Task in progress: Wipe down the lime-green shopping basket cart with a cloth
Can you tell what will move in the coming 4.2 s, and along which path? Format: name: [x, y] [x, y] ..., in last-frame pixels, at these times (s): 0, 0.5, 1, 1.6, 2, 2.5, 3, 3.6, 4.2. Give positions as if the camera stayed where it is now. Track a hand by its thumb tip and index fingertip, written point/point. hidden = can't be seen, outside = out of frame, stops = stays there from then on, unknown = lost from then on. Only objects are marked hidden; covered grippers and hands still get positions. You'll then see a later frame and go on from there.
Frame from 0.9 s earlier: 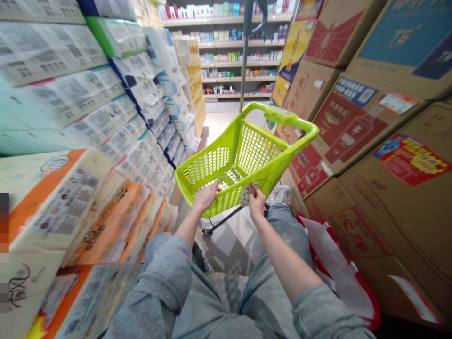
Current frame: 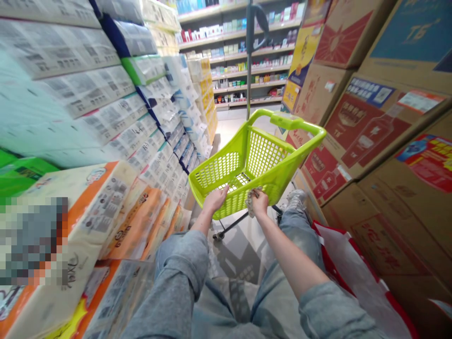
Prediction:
small grey patterned cloth: [251, 202] [252, 201] [253, 201] [260, 204] [258, 212] [260, 204] [258, 209] [257, 210] [255, 215]
left hand: [229, 186]/[227, 197] [229, 185]/[226, 196] [231, 187]/[228, 198] [243, 200]/[237, 208] [254, 200]/[251, 208] [247, 201]/[247, 209] stops
right hand: [253, 192]/[251, 189] [253, 192]/[251, 189] [254, 192]/[253, 190] [260, 195]/[257, 192] [258, 207]/[257, 204] [254, 206]/[255, 197] [258, 207]/[259, 204] [258, 205]/[258, 201] [256, 208]/[254, 204]

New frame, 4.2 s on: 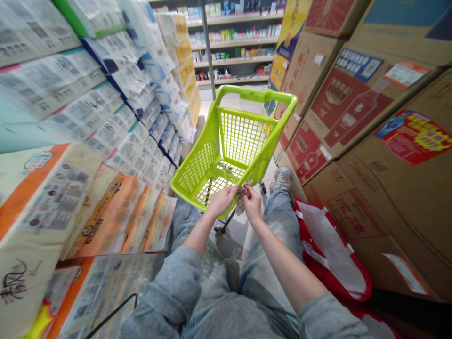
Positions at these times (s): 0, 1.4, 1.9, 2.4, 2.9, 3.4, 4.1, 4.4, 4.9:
small grey patterned cloth: [242, 198] [237, 209] [235, 212] [236, 208] [233, 209] [235, 192] [249, 171] [244, 171] [226, 196]
left hand: [236, 186]/[236, 194] [228, 183]/[233, 191] [229, 192]/[225, 201] [230, 188]/[227, 197] [220, 181]/[226, 193] [214, 179]/[225, 189] [213, 182]/[215, 188] [206, 188]/[202, 194] [206, 188]/[203, 196]
right hand: [242, 191]/[241, 187] [239, 202]/[236, 199] [234, 206]/[234, 203] [235, 202]/[234, 199] [234, 205]/[232, 201] [233, 194]/[232, 190] [248, 166]/[245, 164] [244, 167]/[241, 165] [225, 199]/[221, 197]

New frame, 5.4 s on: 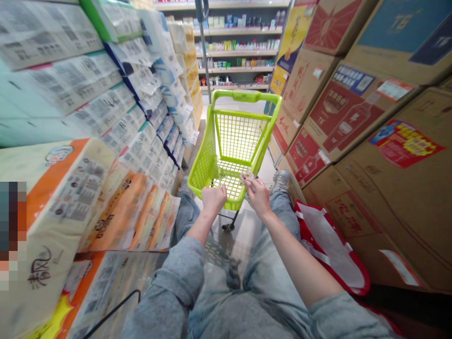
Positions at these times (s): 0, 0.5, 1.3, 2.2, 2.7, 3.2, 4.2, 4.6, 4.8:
small grey patterned cloth: [248, 181] [242, 195] [251, 189] [255, 187] [251, 197] [246, 208] [256, 202] [247, 203] [244, 209]
left hand: [225, 185]/[219, 194] [227, 184]/[220, 193] [230, 185]/[221, 194] [235, 189]/[228, 197] [234, 187]/[226, 196] [234, 185]/[228, 194] stops
right hand: [247, 184]/[243, 182] [241, 199]/[238, 196] [251, 181]/[248, 184] [254, 175]/[250, 177] unknown

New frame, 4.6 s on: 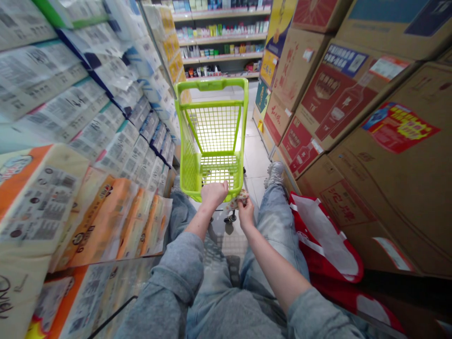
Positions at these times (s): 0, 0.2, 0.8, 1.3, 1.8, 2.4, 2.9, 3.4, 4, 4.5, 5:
small grey patterned cloth: [239, 201] [237, 206] [238, 207] [241, 201] [245, 197] [236, 200] [255, 187] [236, 201] [245, 196] [243, 200] [240, 202]
left hand: [225, 183]/[221, 191] [226, 183]/[221, 191] [228, 182]/[223, 191] [230, 182]/[224, 191] [218, 187]/[210, 196] [229, 188]/[222, 193] [230, 188]/[222, 195] [229, 189]/[226, 191] [235, 188]/[229, 194] [235, 189]/[230, 194] [234, 188]/[230, 190]
right hand: [240, 201]/[239, 197] [240, 202]/[238, 200] [241, 201]/[239, 201] [243, 194]/[245, 191] [246, 190]/[249, 187] [236, 194]/[237, 190] [256, 183]/[257, 179] [236, 193]/[236, 189] [247, 188]/[247, 185] [246, 190]/[246, 186] [239, 192]/[237, 190]

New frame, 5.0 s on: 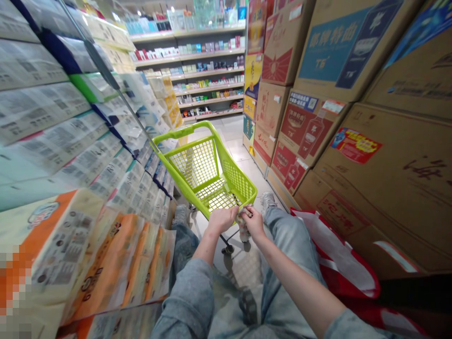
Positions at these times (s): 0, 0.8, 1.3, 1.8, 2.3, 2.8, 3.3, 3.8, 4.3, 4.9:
left hand: [237, 211]/[234, 213] [233, 202]/[230, 212] [231, 204]/[222, 214] [233, 203]/[225, 213] [234, 203]/[225, 213] [234, 203]/[225, 213] [236, 203]/[227, 212] stops

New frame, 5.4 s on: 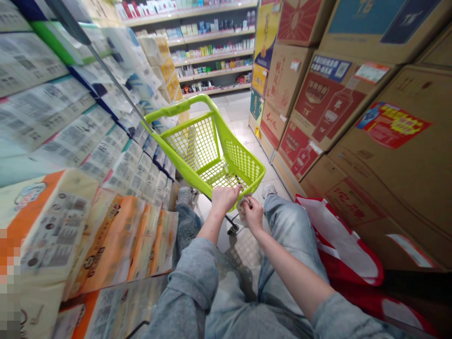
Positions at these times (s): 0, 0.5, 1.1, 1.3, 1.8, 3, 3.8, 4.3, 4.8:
small grey patterned cloth: [243, 209] [243, 210] [244, 215] [242, 214] [246, 202] [251, 183] [263, 184] [243, 200] [256, 186]
left hand: [241, 186]/[231, 195] [241, 186]/[231, 195] [241, 186]/[231, 195] [241, 186]/[231, 195] [241, 185]/[231, 194] [235, 186]/[227, 194] [219, 182]/[218, 191] [221, 181]/[219, 188] [230, 179]/[229, 186]
right hand: [245, 202]/[242, 198] [245, 205]/[241, 201] [244, 211]/[240, 207] [244, 208]/[241, 205] [249, 193]/[251, 192] [248, 182]/[246, 184] [262, 180]/[263, 176] [242, 192]/[242, 190] [254, 183]/[255, 182]

